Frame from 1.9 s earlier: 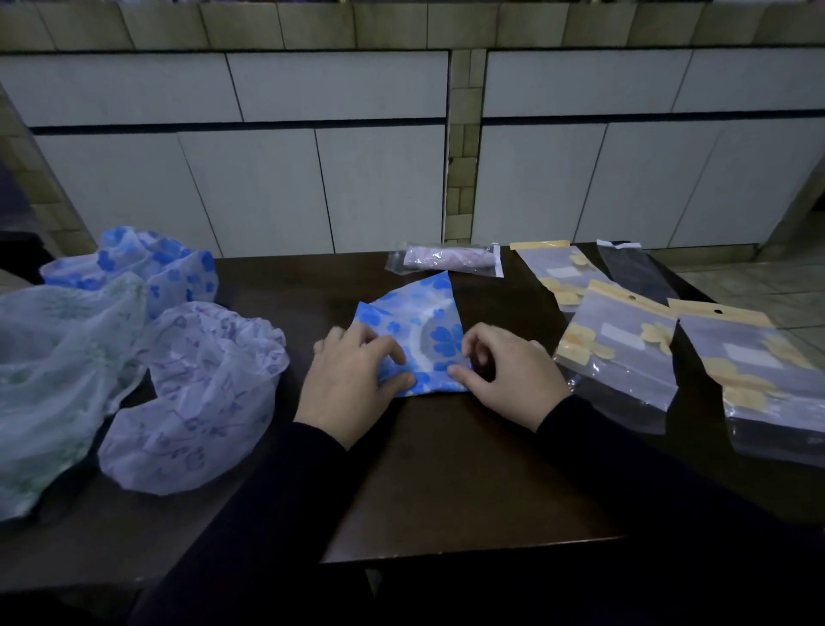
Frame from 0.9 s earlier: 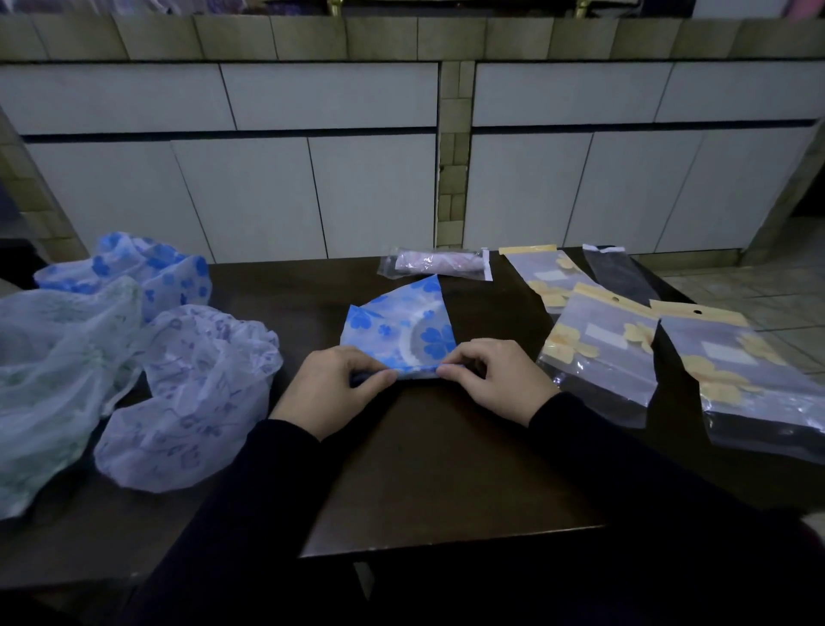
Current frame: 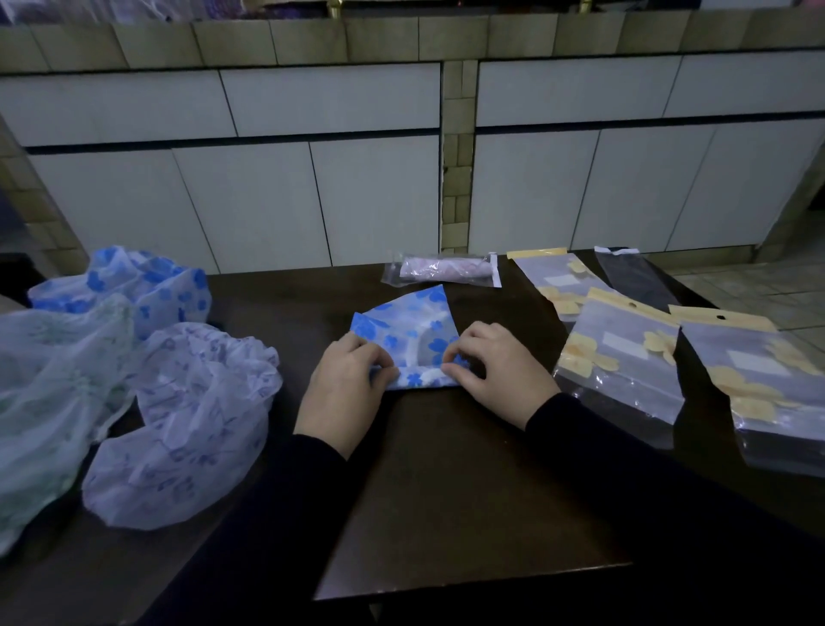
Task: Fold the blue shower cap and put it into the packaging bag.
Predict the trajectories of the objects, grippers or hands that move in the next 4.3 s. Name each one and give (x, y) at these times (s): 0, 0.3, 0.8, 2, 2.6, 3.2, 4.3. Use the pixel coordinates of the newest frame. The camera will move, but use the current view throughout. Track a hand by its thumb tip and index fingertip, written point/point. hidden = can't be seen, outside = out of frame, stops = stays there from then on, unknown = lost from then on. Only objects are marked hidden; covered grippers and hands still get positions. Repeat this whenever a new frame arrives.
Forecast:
blue floral shower cap: (410, 341) (408, 341) (406, 338) (406, 326) (405, 324) (417, 331) (424, 334)
left hand: (391, 368)/(386, 371) (408, 381)/(393, 374) (400, 371)/(389, 369) (400, 345)/(401, 351) (396, 348)/(393, 351) (394, 338)/(385, 341) (397, 334)/(390, 340)
right hand: (440, 362)/(440, 358) (442, 369)/(437, 363) (444, 366)/(441, 358) (436, 333)/(434, 335) (435, 338)/(437, 340) (442, 328)/(445, 326) (445, 328)/(448, 338)

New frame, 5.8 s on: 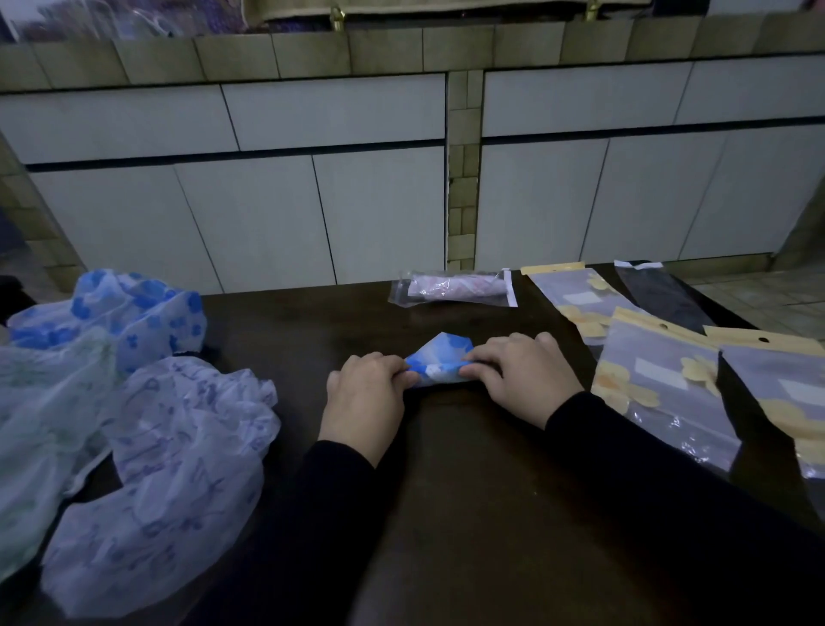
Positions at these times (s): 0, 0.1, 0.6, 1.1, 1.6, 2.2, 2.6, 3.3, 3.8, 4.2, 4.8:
blue floral shower cap: (441, 360) (440, 363) (442, 369) (443, 367) (443, 372) (448, 370) (456, 376) (478, 372) (425, 340) (400, 323) (433, 353)
packaging bag with yellow header: (664, 387) (664, 387) (664, 387) (664, 387) (664, 387) (664, 387) (664, 387) (637, 412) (564, 346) (584, 402) (559, 385)
left hand: (411, 359)/(412, 364) (409, 358)/(414, 362) (412, 361)/(426, 349) (425, 368)/(421, 352) (414, 357)/(419, 360) (429, 367)/(428, 352) (450, 374)/(443, 359) (464, 374)/(456, 358) (409, 348)/(399, 340) (388, 334)/(381, 331) (425, 353)/(424, 348)
right hand: (459, 357)/(457, 346) (460, 355)/(458, 347) (454, 354)/(454, 343) (453, 364)/(455, 347) (458, 349)/(463, 350) (450, 376)/(448, 349) (468, 373)/(456, 352) (597, 394)/(581, 397) (482, 324)/(481, 317) (460, 428)/(464, 406) (444, 383)/(450, 353)

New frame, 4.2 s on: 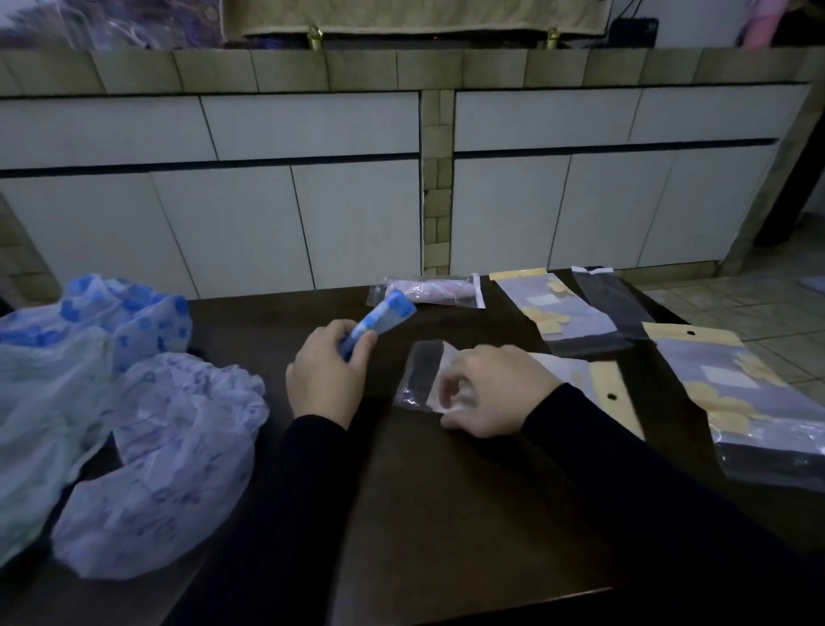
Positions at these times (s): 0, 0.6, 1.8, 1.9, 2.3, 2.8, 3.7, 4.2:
blue floral shower cap: (379, 320) (409, 348) (403, 360) (402, 348) (407, 345) (402, 375) (402, 371) hidden
packaging bag with yellow header: (541, 387) (522, 375) (530, 368) (531, 367) (530, 364) (512, 364) (523, 375) (517, 376)
left hand: (368, 331)/(362, 328) (402, 347)/(401, 344) (389, 357)/(388, 360) (386, 346)/(386, 346) (394, 343)/(397, 344) (422, 373)/(418, 360) (387, 358)/(383, 344) (354, 365)/(343, 349)
right hand: (433, 413)/(437, 394) (420, 375)/(425, 349) (444, 354)/(440, 342) (446, 350)/(440, 336) (450, 341)/(441, 334) (422, 367)/(409, 351) (437, 365)/(429, 335) (434, 379)/(430, 340)

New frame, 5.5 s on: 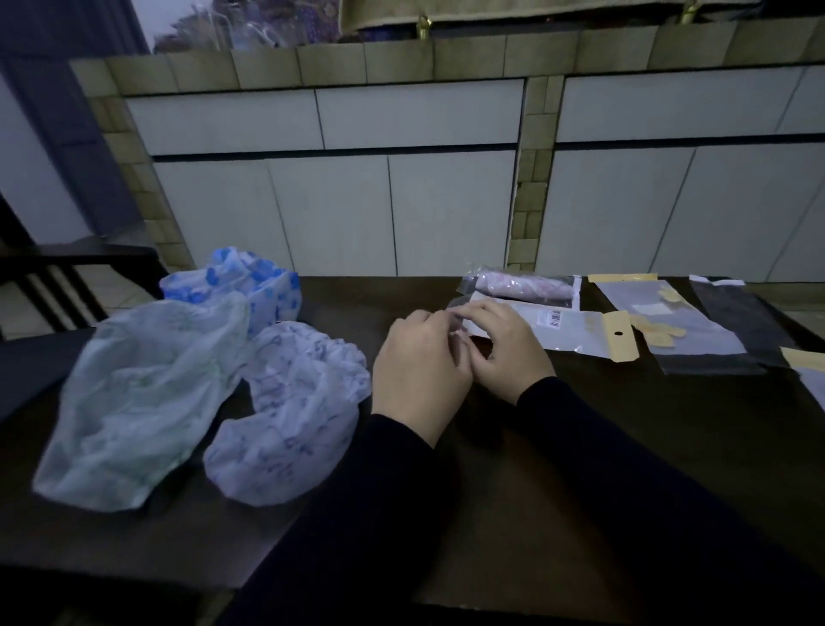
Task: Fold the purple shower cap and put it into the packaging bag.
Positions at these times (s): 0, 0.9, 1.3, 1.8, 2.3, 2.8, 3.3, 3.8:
packaging bag with yellow header: (548, 327) (569, 329) stops
purple patterned shower cap: (289, 410) (429, 353) (458, 354) (442, 346) (438, 337) (435, 350) (431, 330) (425, 358)
left hand: (454, 333)/(454, 329) (407, 312)/(381, 310) (419, 306)/(415, 327) (416, 294)/(419, 298) (385, 266)/(400, 280) (429, 300)/(421, 277) (385, 301)/(392, 312) (363, 306)/(364, 295)
right hand: (456, 332)/(446, 312) (455, 272)/(456, 307) (489, 281)/(459, 304) (461, 317)/(469, 306) (495, 319)/(488, 315) (443, 271)/(443, 272) (460, 282)/(463, 270) (479, 303)/(465, 301)

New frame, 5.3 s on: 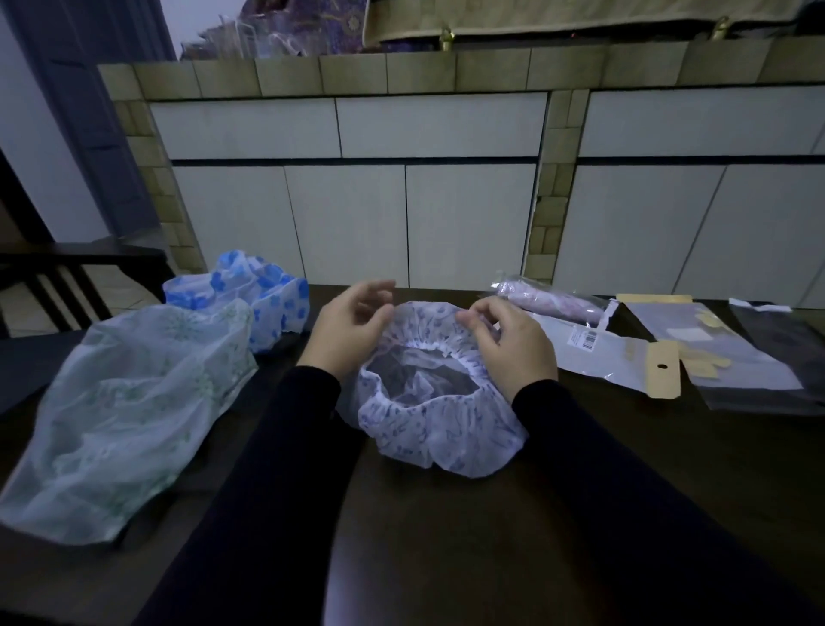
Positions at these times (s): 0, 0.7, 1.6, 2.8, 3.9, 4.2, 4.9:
purple patterned shower cap: (434, 391) (421, 377) (423, 376) (423, 387) (428, 398) (424, 402) (420, 401)
left hand: (390, 304)/(398, 285) (375, 293)/(372, 302) (353, 317)/(347, 327) (348, 327)/(339, 309) (354, 306)/(362, 308) (402, 305)/(391, 313) (393, 306)/(388, 313)
right hand: (461, 309)/(469, 321) (474, 329)/(477, 323) (443, 310)/(467, 327) (444, 333)/(466, 337) (473, 301)/(470, 309) (467, 302)/(461, 308) (460, 300)/(445, 293)

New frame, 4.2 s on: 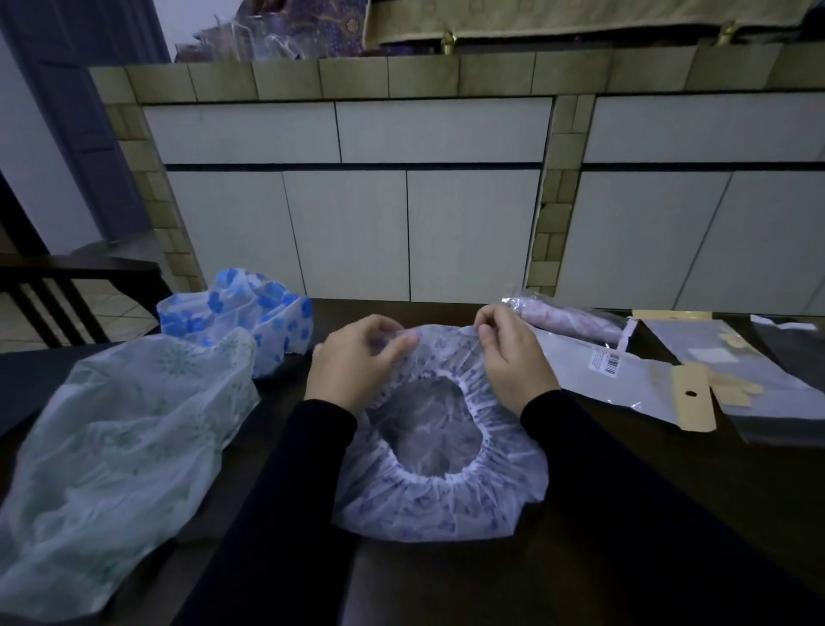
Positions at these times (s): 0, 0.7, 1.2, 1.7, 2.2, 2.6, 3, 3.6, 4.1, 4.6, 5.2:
purple patterned shower cap: (440, 435) (435, 434) (437, 449) (434, 456) (416, 457) (426, 460) (442, 480) (444, 473) (430, 476) (420, 471) (416, 474)
left hand: (415, 330)/(403, 338) (406, 332)/(401, 340) (398, 326)/(406, 334) (409, 370)/(414, 343) (413, 403)/(365, 363) (354, 366)/(356, 354) (402, 391)/(389, 381) (395, 374)/(375, 366) (410, 389)/(396, 358) (393, 390)/(390, 362) (444, 528)/(392, 404)
right hand: (483, 325)/(477, 332) (477, 324)/(459, 316) (449, 319)/(452, 332) (432, 365)/(428, 349) (418, 385)/(426, 344) (437, 400)/(441, 385) (434, 338)/(429, 327) (427, 359)/(447, 345) (420, 403)/(417, 373) (444, 413)/(437, 395) (462, 523)/(442, 416)

